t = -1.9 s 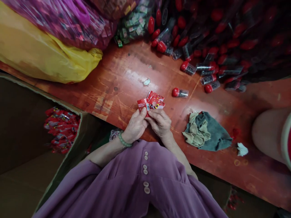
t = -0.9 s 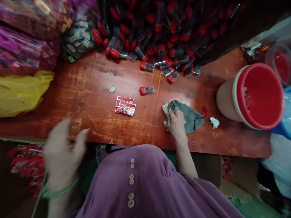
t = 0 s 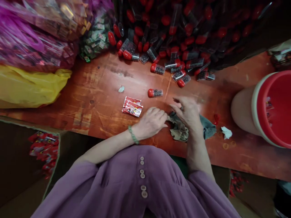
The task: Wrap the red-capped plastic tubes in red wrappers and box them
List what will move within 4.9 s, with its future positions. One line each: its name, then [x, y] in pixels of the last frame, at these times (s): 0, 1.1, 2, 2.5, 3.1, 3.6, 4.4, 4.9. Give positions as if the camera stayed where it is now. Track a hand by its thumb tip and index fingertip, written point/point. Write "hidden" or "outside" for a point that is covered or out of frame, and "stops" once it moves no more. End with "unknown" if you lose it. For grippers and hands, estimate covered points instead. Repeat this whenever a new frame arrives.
red-capped clear plastic tube: [155, 93] [149, 103] [143, 118] [142, 120] [140, 121] [137, 123] [140, 122] [140, 120]
red printed wrapper sleeve: hidden [132, 102] [131, 113] [131, 117] [132, 119] [132, 122] [126, 119] [127, 117]
left hand: [167, 126]/[165, 117] [130, 111]/[133, 110] [133, 117]/[131, 117] [134, 120]/[133, 121] [134, 123]/[133, 123] [133, 126]/[134, 122] [126, 119]/[129, 122] [134, 120]/[134, 122]
right hand: [170, 105]/[171, 100] [151, 108]/[146, 104] [148, 121]/[141, 115] [146, 122]/[142, 118] [141, 123]/[140, 120] [138, 125]/[135, 121] [136, 125]/[132, 116] [137, 122]/[135, 114]

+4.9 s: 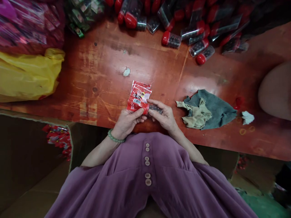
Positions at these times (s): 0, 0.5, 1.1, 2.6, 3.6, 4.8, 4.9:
red-capped clear plastic tube: [152, 108] [152, 106] [151, 109] [142, 108] [136, 108] [130, 105] [127, 106]
red printed wrapper sleeve: [137, 105] [137, 99] [136, 102] [129, 103] [119, 102] [114, 96] [111, 97]
left hand: [146, 109]/[145, 111] [146, 105]/[145, 108] [144, 104]/[144, 105] [132, 105]/[139, 108] [131, 105]/[134, 101] [124, 102]/[127, 103] [120, 101]/[125, 100]
right hand: [148, 111]/[145, 101] [147, 109]/[145, 99] [149, 111]/[145, 103] [143, 112]/[140, 101] [135, 112]/[135, 104] [130, 109]/[131, 102] [130, 110]/[131, 103]

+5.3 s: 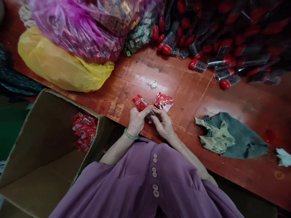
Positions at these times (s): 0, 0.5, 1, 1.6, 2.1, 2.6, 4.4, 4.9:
red-capped clear plastic tube: [149, 112] [148, 111] [150, 107] [162, 108] [157, 109] hidden hidden hidden
red printed wrapper sleeve: [140, 104] [142, 103] [145, 99] [157, 103] [152, 106] hidden hidden hidden
left hand: [152, 105]/[151, 108] [147, 106]/[152, 107] [149, 103]/[152, 105] [161, 107]/[163, 110] [154, 110]/[158, 112] [78, 131]/[62, 126] [162, 110]/[165, 106] unknown
right hand: [152, 117]/[151, 111] [153, 115]/[152, 111] [153, 115]/[156, 108] [157, 111]/[163, 105] [154, 121]/[162, 112] [180, 114]/[178, 113] unknown

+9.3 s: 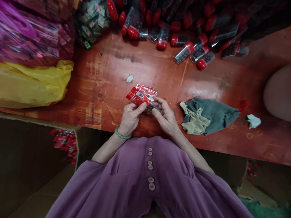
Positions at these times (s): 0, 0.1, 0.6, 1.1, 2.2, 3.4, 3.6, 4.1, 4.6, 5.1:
red-capped clear plastic tube: [152, 106] [152, 107] [153, 106] [151, 104] [142, 109] hidden hidden hidden hidden hidden
red printed wrapper sleeve: [138, 97] [138, 97] [140, 95] [137, 96] [137, 106] hidden hidden hidden hidden hidden
red-capped clear plastic tube: [184, 52] [184, 52] [184, 52] [184, 52] [184, 52] [184, 52] [184, 52] [185, 51] [175, 62] [177, 93]
left hand: [147, 103]/[148, 104] [147, 104]/[147, 104] [150, 102]/[152, 103] [145, 101]/[144, 99] [143, 114]/[147, 112] [69, 140]/[69, 141] [140, 112]/[141, 102] [148, 98]/[149, 100] [150, 96]/[152, 97] [146, 93]/[145, 95]
right hand: [152, 110]/[150, 100] [152, 111]/[150, 103] [152, 111]/[152, 102] [148, 108]/[148, 101] [142, 119]/[144, 112] [149, 103]/[148, 98] [150, 103]/[147, 98] [184, 68]/[177, 62] [172, 65]/[169, 65] [178, 96]/[182, 88]

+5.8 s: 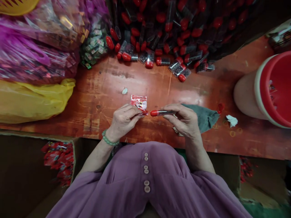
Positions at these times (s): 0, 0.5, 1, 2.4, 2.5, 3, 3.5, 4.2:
red-capped clear plastic tube: [162, 113] [152, 117] [152, 116] [152, 115] [151, 113] [150, 113] [150, 117] [148, 115]
red printed wrapper sleeve: [141, 111] [139, 118] [139, 118] [140, 116] [140, 113] [139, 109] [141, 110] [135, 108]
left hand: [143, 114]/[143, 114] [146, 121]/[146, 118] [147, 121]/[148, 118] [146, 116]/[146, 112] [144, 116]/[145, 115] [146, 113]/[145, 117] [145, 115]/[146, 115] [142, 112]/[144, 112]
right hand: [162, 116]/[160, 110] [155, 120]/[151, 117] [154, 119]/[150, 117] [149, 120]/[146, 114] [149, 117]/[147, 110] [147, 113]/[146, 107] [149, 118]/[146, 110] [144, 118]/[146, 110]

